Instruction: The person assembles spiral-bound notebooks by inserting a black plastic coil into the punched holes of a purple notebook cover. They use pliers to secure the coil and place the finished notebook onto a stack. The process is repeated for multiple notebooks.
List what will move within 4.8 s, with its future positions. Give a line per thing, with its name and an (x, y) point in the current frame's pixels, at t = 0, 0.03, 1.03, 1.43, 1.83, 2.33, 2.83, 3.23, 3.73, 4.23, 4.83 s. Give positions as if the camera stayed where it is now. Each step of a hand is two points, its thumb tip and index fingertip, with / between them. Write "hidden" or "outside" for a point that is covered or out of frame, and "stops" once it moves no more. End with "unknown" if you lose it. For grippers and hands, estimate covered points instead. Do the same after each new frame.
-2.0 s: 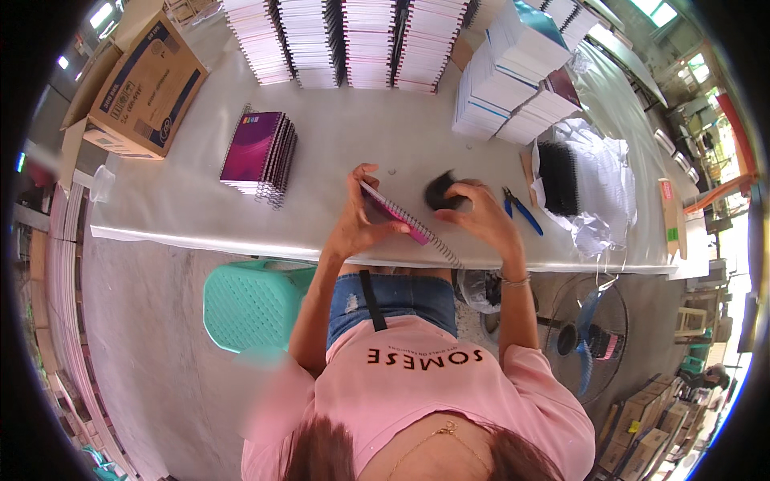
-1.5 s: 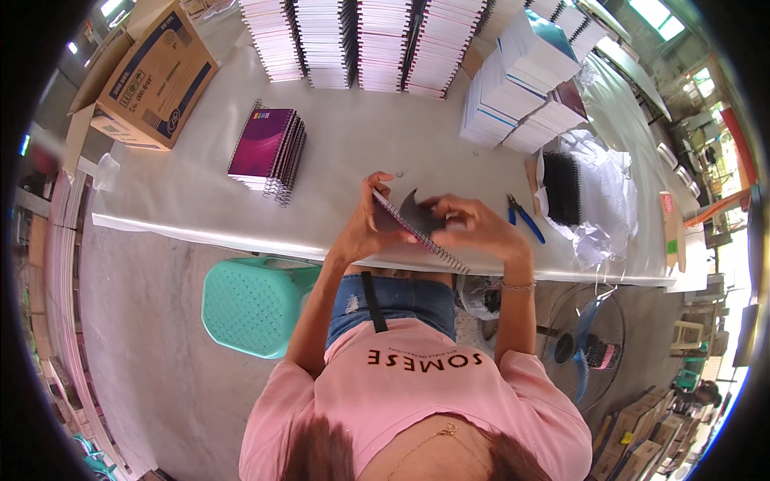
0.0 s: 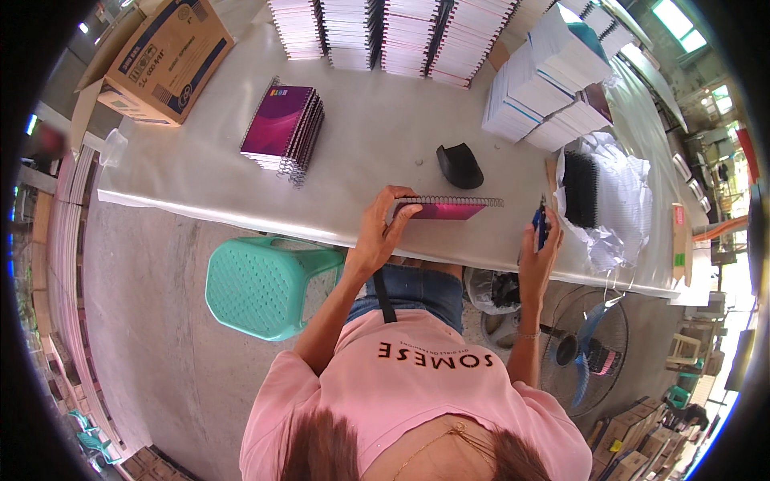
purple notebook: (440, 209) (440, 211) (442, 207) (421, 194) (266, 109) (274, 117) stops
purple notebook: (597, 99) (597, 99) (597, 99) (597, 99) (597, 99) (597, 99) (595, 96) (575, 129) (412, 203) (403, 208) (404, 209)
blue-handled pliers: (540, 222) (534, 222) (417, 245) (461, 228) (524, 223) (535, 223) stops
black spiral coil: (449, 200) (450, 201) (449, 196) (426, 177) (246, 90) (255, 110) stops
left hand: (415, 206)/(410, 195) (415, 207)/(410, 197) (403, 215)/(408, 199) (381, 201)/(383, 189) (240, 121)/(237, 122) (245, 134)/(243, 137) (231, 160)/(225, 155) (416, 153)/(406, 126) (412, 202)/(423, 189) (441, 222)/(419, 201) (445, 219)/(421, 204)
right hand: (521, 230)/(542, 211) (515, 231)/(536, 209) (411, 263)/(420, 231) (462, 236)/(462, 220) (524, 212)/(527, 204) (619, 130)/(620, 122) (595, 97)/(598, 106) (558, 164)/(567, 160) (594, 199)/(602, 196) (589, 207)/(592, 200) (590, 203)/(591, 200)

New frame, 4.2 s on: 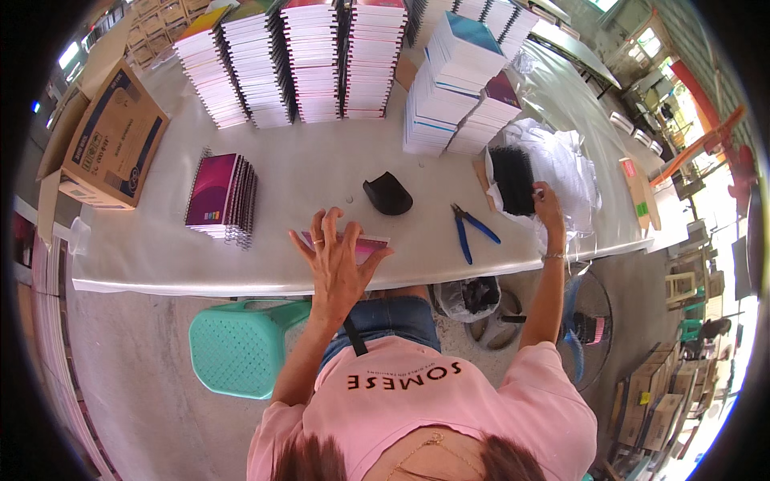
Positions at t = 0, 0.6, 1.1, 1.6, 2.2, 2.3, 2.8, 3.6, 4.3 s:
black spiral coil: hidden hidden (531, 181) (534, 177) (420, 239) (419, 238) (418, 239) (411, 227) (411, 231)
left hand: (384, 251)/(358, 236) (387, 247)/(361, 239) (384, 249)/(363, 237) (384, 248)/(365, 236) (388, 249)/(370, 236) (387, 249)/(369, 236) (385, 249)/(369, 235) (364, 235)/(353, 215) (369, 242)/(337, 222)
right hand: (535, 194)/(536, 187) (534, 190)/(535, 187) (535, 193)/(537, 190) (545, 173)/(539, 168) (398, 243)/(395, 232) (397, 244)/(394, 233) (397, 245)/(396, 235) (394, 230)/(398, 224) (397, 216)/(397, 205)

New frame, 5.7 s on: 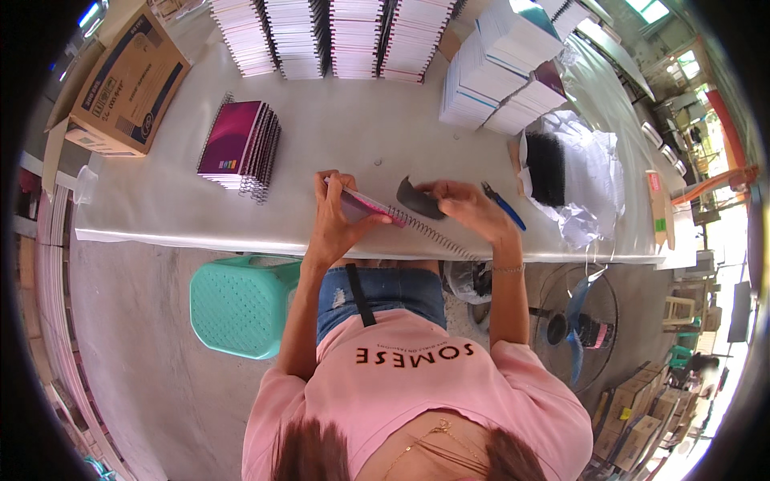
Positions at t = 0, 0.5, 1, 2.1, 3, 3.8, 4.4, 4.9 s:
purple notebook: (368, 207) (377, 211) (378, 212) (399, 201) (411, 203) (330, 153) (229, 139) (236, 136)
curved black rubber pad: (420, 200) (412, 202) (414, 198) (453, 156) stops
blue-handled pliers: (503, 206) (503, 206) (503, 206) (493, 202) (383, 234) (476, 211) (511, 198) (510, 198)
black spiral coil: (430, 232) (403, 222) (406, 223) (409, 190) (418, 192) (332, 128) (212, 137) (215, 133)
left hand: (387, 220)/(354, 187) (391, 224)/(359, 177) (392, 228)/(357, 169) (375, 201)/(367, 186) (374, 210)/(378, 198) (292, 163)/(291, 147) (254, 92)/(264, 90) (251, 118)/(254, 92)
right hand: (429, 211)/(432, 208) (428, 219)/(430, 214) (431, 214)/(428, 209) (484, 211)/(505, 193) (379, 251)/(391, 219) (469, 206)/(479, 188) (501, 197)/(516, 182) (502, 195)/(517, 183)

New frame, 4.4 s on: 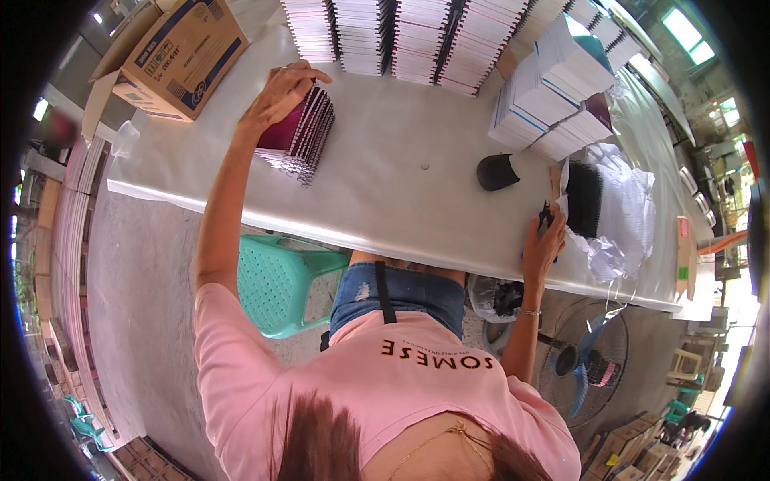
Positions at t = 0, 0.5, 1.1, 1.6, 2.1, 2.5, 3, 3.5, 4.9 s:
purple notebook: (599, 111) (599, 111) (599, 111) (599, 111) (574, 141) (442, 186) (434, 193) stops
left hand: (312, 78)/(322, 78) (307, 103)/(312, 78) (320, 129)/(293, 83) (325, 120)/(301, 71) (503, 152)/(500, 106) (435, 184)/(438, 174) (468, 214)/(444, 185) (464, 209)/(449, 187) (464, 209)/(448, 187)
right hand: (537, 220)/(553, 207) (537, 218)/(553, 208) (609, 159)/(610, 152) (592, 103)/(595, 112) (555, 161)/(563, 157) (599, 214)/(605, 214) (591, 220)/(592, 220) (596, 216)/(597, 218) (611, 213)/(608, 201)

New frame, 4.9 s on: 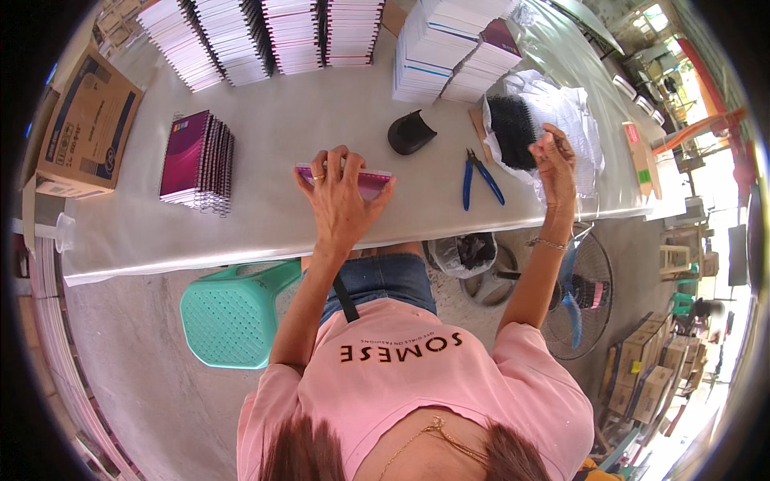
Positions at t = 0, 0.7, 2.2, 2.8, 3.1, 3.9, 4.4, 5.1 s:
purple notebook: (345, 180) (345, 181) (350, 170) (341, 181) (338, 186) (337, 192) (341, 195) (348, 196)
curved black rubber pad: (411, 133) (411, 133) (411, 133) (406, 131) (398, 150) (392, 193) (388, 205) (393, 166)
black spiral coil: (534, 125) (421, 173) (421, 162) (415, 190) (411, 198) (395, 212) (388, 211) (371, 204)
left hand: (386, 182)/(361, 165) (386, 183)/(362, 165) (368, 174)/(335, 152) (362, 189)/(328, 162) (363, 198)/(321, 166) (364, 203)/(323, 168) (364, 210)/(329, 172) (369, 214)/(326, 156)
right hand: (546, 137)/(540, 126) (405, 178)/(407, 164) (400, 163)/(403, 157) (401, 160)/(409, 147) (408, 171)/(407, 157) (409, 205)/(404, 187) (410, 227)/(398, 203) (392, 201)/(392, 182)

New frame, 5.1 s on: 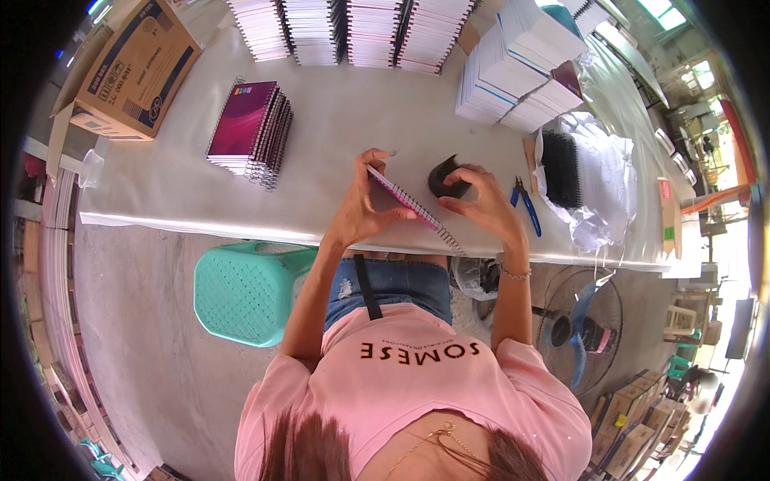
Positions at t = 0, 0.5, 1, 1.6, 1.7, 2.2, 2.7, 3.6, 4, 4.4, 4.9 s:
purple notebook: (401, 198) (404, 200) (408, 199) (419, 192) (419, 192) (422, 191) (421, 189) (234, 114) (243, 116) stops
curved black rubber pad: (448, 179) (431, 181) (423, 167) (459, 146) stops
blue-handled pliers: (523, 202) (523, 202) (523, 202) (519, 211) (522, 211) (397, 228) (396, 231) (496, 197) stops
black spiral coil: (419, 210) (420, 211) (417, 200) (429, 182) (429, 183) (429, 180) (427, 174) (210, 96) (223, 109) stops
left hand: (415, 219)/(384, 154) (414, 221)/(387, 158) (414, 210)/(389, 159) (396, 188)/(392, 177) (397, 191)/(394, 180) (392, 195)/(396, 183) (384, 196)/(391, 182) (198, 123)/(195, 125) (213, 133)/(212, 139) (203, 145)/(198, 146) (229, 156)/(225, 151)
right hand: (439, 212)/(442, 194) (434, 215)/(435, 196) (428, 193)/(433, 172) (510, 221)/(533, 203) (514, 220)/(535, 203) (398, 256)/(416, 206) (391, 257)/(404, 213) (503, 202)/(518, 179) (573, 129)/(585, 116) (594, 62)/(586, 63) (570, 80)/(571, 84)

